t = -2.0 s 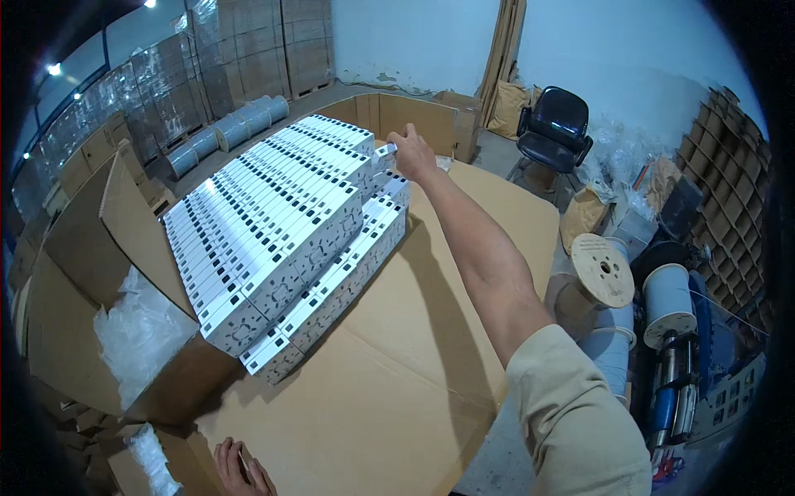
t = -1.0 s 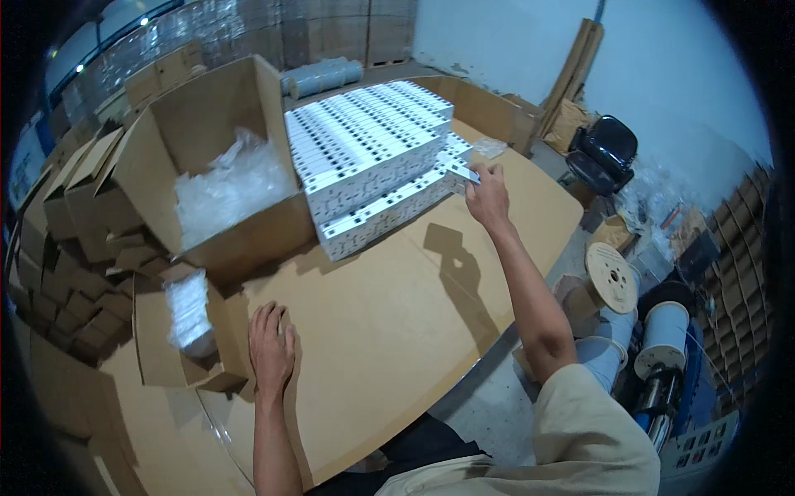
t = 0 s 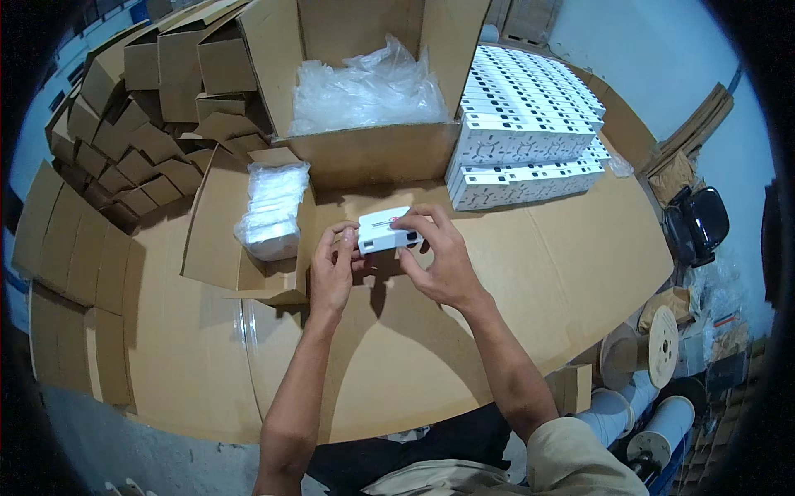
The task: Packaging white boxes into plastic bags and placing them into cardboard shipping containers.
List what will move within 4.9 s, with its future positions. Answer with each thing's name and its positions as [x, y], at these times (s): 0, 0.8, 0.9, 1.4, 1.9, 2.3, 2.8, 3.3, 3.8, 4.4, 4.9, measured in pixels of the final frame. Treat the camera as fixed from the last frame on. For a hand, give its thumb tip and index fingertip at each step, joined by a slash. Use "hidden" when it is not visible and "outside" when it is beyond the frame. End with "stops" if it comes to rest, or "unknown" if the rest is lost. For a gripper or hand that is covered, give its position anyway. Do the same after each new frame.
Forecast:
clear plastic bag: hidden hidden hidden hidden hidden hidden hidden [386, 60] [382, 63] [391, 17] [398, 292]
left hand: [350, 232]/[358, 227] [368, 247]/[361, 228] [368, 250]/[360, 230] [368, 252]/[361, 233] [365, 254]/[358, 232] [356, 275]/[349, 249] [364, 184]/[365, 176] [368, 68]/[359, 58] [365, 57]/[362, 54] [344, 18]/[342, 20] [360, 273]/[366, 270]
right hand: [407, 248]/[400, 229] [416, 242]/[424, 220] [415, 244]/[423, 221] [414, 247]/[421, 223] [414, 249]/[418, 224] [428, 263]/[428, 235] [428, 264]/[431, 237] [430, 271]/[431, 249] [424, 269]/[427, 247] [422, 266]/[426, 241] [433, 265]/[429, 253]

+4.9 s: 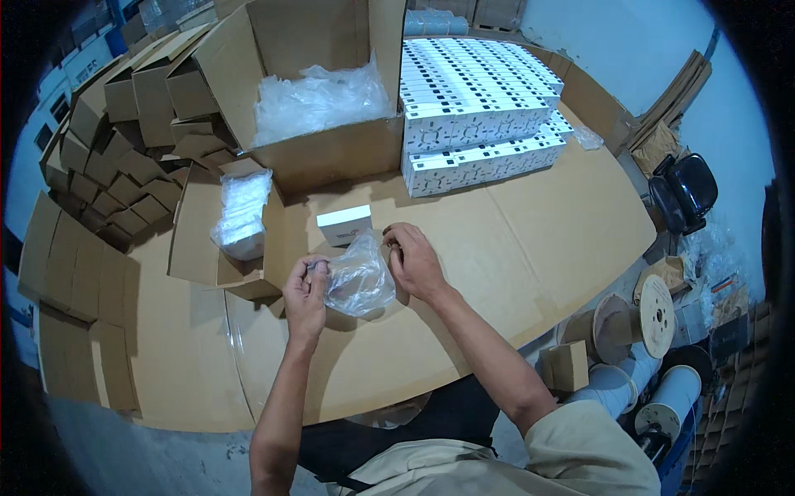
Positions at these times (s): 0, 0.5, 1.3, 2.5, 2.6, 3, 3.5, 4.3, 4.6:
left hand: [323, 263]/[328, 261] [335, 257]/[339, 253] [318, 264]/[328, 269] [370, 285]/[339, 266] [369, 285]/[339, 265] [373, 289]/[342, 266] [375, 296]/[343, 264] [371, 296]/[337, 266] [370, 293]/[332, 261]
right hand: [394, 252]/[390, 240] [381, 253]/[384, 257] [393, 243]/[395, 252] [380, 267]/[382, 259] [381, 270]/[382, 261] [367, 281]/[365, 268] [360, 288]/[343, 270] [349, 270]/[345, 264] [381, 216]/[370, 199]

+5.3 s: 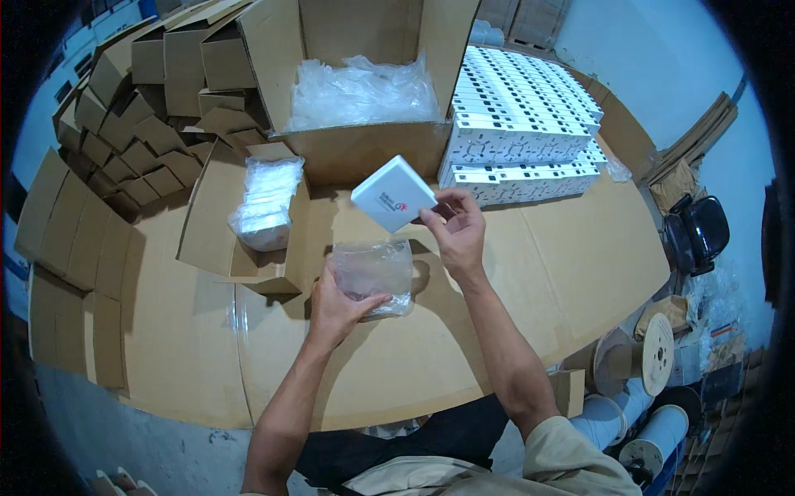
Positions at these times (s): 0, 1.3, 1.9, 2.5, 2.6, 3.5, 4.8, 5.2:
small white box with red logo: [394, 193] [377, 251] [372, 256] [375, 278] [375, 274] stops
left hand: [389, 297]/[353, 257] [377, 276]/[356, 261] [359, 259]/[353, 255] [337, 249]/[354, 247] [337, 247]/[357, 245] [363, 265]/[366, 265] [354, 251]/[342, 245] [361, 262]/[343, 246]
right hand: [423, 212]/[433, 196] [405, 239]/[410, 228] [390, 252]/[389, 251] [394, 243]/[386, 242] [398, 242]/[389, 239] [397, 261]/[393, 256] [399, 270]/[389, 252] [400, 271]/[391, 252]

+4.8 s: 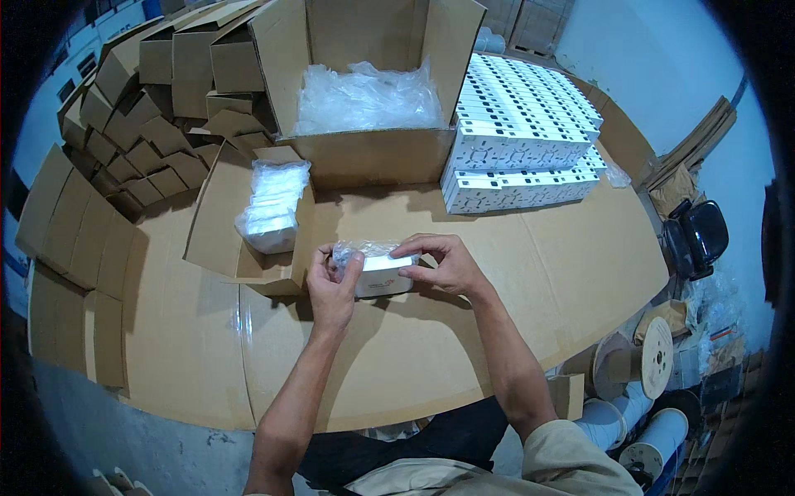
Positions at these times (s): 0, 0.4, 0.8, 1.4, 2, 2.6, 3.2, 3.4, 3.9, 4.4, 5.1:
small white box with red logo: [383, 275] [383, 275] [391, 272] [382, 273] [373, 236] [274, 226] [268, 242] stops
clear plastic bag: [378, 268] [382, 271] [391, 272] [383, 272] [368, 234] [270, 226] [263, 240] stops
left hand: [358, 254]/[347, 248] [366, 265]/[349, 249] [388, 277]/[384, 259] [385, 276]/[375, 262] [367, 340]/[344, 299] [371, 365]/[343, 326] [370, 363]/[342, 325] [370, 362]/[342, 325] [369, 363]/[341, 325] [377, 340]/[352, 298] [376, 243]/[368, 215]
right hand: [403, 273]/[393, 255] [404, 274]/[395, 256] [403, 277]/[396, 259] [404, 271]/[395, 253] [403, 242]/[401, 226] [308, 222]/[305, 204] [293, 238]/[288, 222] [294, 237]/[291, 225] [297, 235]/[291, 231] [348, 241]/[340, 216] [567, 181]/[571, 164]

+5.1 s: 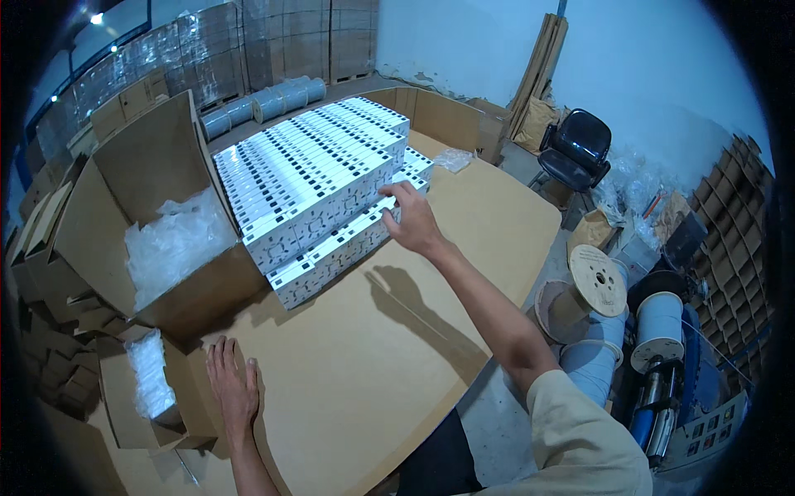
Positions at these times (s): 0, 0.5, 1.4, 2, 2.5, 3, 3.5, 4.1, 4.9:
small white box with red logo: [386, 169] [392, 166] [378, 242] [256, 350] [229, 344] [242, 351] [242, 356] [236, 359] [236, 359]
left hand: [249, 364]/[230, 343] [249, 365]/[230, 343] [251, 370]/[239, 351] [227, 360]/[235, 354] [230, 363]/[219, 355] [238, 373]/[226, 359] [241, 372]/[218, 354] [167, 253]/[166, 257] [191, 225]/[194, 223]
right hand: [385, 211]/[381, 192] [389, 182]/[383, 158] [395, 245]/[389, 227] [282, 343]/[267, 329] [260, 346]/[254, 339] [269, 351]/[266, 329] [275, 357]/[262, 328] [294, 348]/[280, 326] [289, 353]/[280, 331]

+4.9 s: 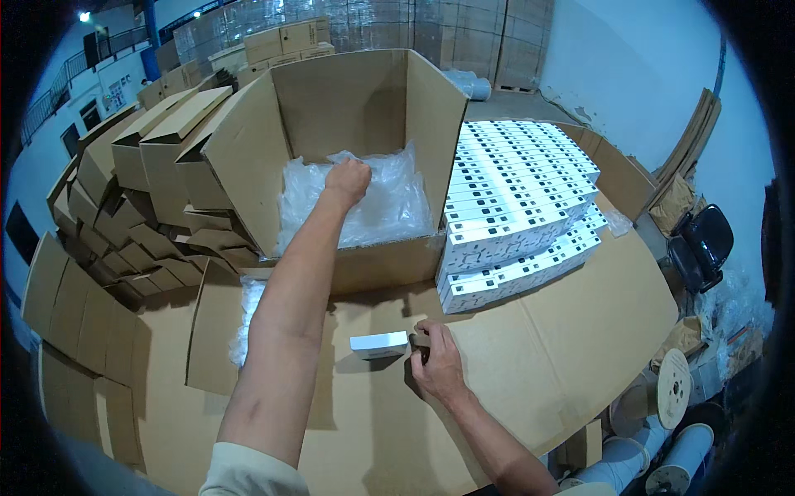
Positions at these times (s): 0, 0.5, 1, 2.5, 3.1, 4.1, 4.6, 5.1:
clear plastic bag: [348, 162] [368, 166] [355, 136] [395, 386] [386, 386] [392, 394] [391, 397] [385, 398]
left hand: [357, 182]/[359, 181] [355, 164]/[357, 158] [339, 159]/[330, 146] [357, 381]/[361, 374] [370, 385]/[375, 384] [364, 382]/[368, 380] [352, 380]/[360, 380] [345, 378]/[353, 377]
right hand: [420, 351]/[422, 328] [420, 348]/[422, 326] [422, 346]/[423, 325] [422, 379]/[425, 379] [409, 379]/[416, 379] [418, 367]/[406, 372] [423, 365]/[417, 376] [420, 370]/[415, 380]

